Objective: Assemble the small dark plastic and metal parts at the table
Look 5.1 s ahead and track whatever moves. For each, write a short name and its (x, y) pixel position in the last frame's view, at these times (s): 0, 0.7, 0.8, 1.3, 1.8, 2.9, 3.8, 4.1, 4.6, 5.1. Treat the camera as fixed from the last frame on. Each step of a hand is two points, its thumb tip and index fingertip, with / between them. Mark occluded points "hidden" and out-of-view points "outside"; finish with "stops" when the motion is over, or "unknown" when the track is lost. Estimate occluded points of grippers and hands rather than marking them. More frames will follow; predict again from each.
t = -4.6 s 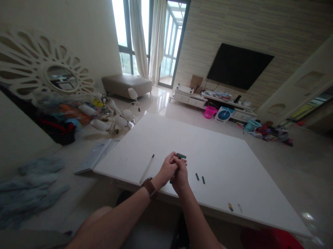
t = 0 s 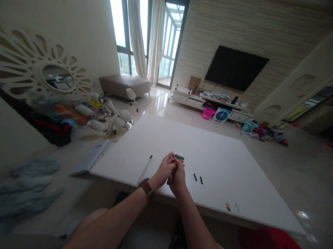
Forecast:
left hand: (181, 162)/(176, 161) (180, 163)/(177, 161) (180, 163)/(177, 161) (180, 163)/(178, 160) (177, 158)/(179, 158) (174, 155)/(177, 156) (174, 156)/(177, 158) stops
right hand: (174, 159)/(171, 164) (175, 159)/(171, 164) (175, 158)/(171, 164) (175, 158)/(171, 164) (176, 157)/(173, 169) (176, 155)/(171, 167) (176, 157)/(172, 169) (177, 158)/(172, 171) (179, 156)/(174, 168) (179, 158)/(174, 169)

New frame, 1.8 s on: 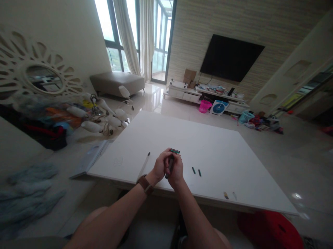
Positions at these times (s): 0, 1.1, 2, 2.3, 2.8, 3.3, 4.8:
left hand: (172, 153)/(176, 153) (170, 151)/(173, 151) (170, 152)/(173, 153) (171, 153)/(174, 155) (173, 151)/(175, 154) (172, 152)/(174, 157) (170, 153)/(170, 159)

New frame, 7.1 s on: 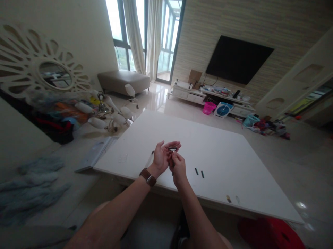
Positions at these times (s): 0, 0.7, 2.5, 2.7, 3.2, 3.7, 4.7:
black and silver razor handle: (172, 156) (175, 160) (187, 159) (196, 161) (210, 176) (206, 176) (198, 178)
dark green razor cartridge: (173, 148) (175, 148) (180, 155) (186, 156) (202, 178) (200, 180) hidden
left hand: (165, 141)/(176, 143) (173, 145)/(178, 146) (180, 155)/(179, 153) (183, 159)/(181, 154) (176, 154)/(175, 153) (178, 158)/(179, 159) (196, 170)/(198, 172)
right hand: (173, 151)/(171, 160) (175, 150)/(172, 158) (180, 154)/(183, 154) (189, 155)/(191, 156) (202, 178)/(204, 179) (201, 177)/(204, 177) (197, 170)/(198, 172)

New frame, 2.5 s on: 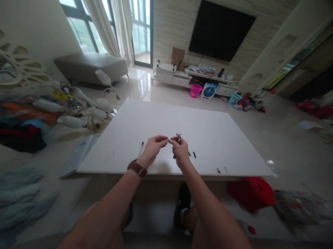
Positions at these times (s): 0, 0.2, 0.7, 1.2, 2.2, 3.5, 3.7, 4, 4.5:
black and silver razor handle: (177, 144) (187, 144) (201, 156) (197, 156) (189, 160) (197, 163) stops
dark green razor cartridge: (170, 141) (177, 141) (194, 159) (193, 161) hidden hidden hidden hidden hidden
left hand: (170, 141)/(169, 139) (173, 144)/(171, 140) (166, 141)/(165, 140) (168, 144)/(170, 145) (188, 153)/(189, 155) (195, 158)/(198, 156) stops
right hand: (170, 140)/(173, 140) (179, 140)/(181, 141) (194, 159)/(196, 159) (193, 158)/(196, 158) (188, 153)/(189, 154) (198, 156)/(195, 163) (199, 156)/(195, 164) (199, 157)/(196, 165) (197, 159)/(197, 165)

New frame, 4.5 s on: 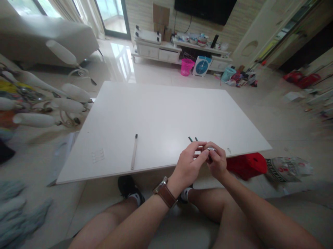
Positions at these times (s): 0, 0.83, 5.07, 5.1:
black and silver razor handle: (210, 154) (211, 154) (174, 145) (174, 144)
right hand: (207, 149)/(206, 156) (208, 148)/(206, 156) (178, 134)/(174, 145) (179, 134)/(174, 146)

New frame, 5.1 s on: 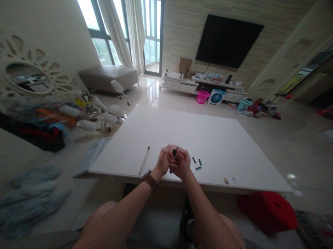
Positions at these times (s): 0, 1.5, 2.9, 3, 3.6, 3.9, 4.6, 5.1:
left hand: (173, 144)/(180, 151) (176, 149)/(177, 160) stops
right hand: (178, 148)/(174, 157) (177, 151)/(176, 166) (180, 154)/(175, 168) (179, 154)/(175, 168) (179, 154)/(176, 168) (178, 154)/(176, 168) (178, 153)/(174, 167) (178, 150)/(173, 165)

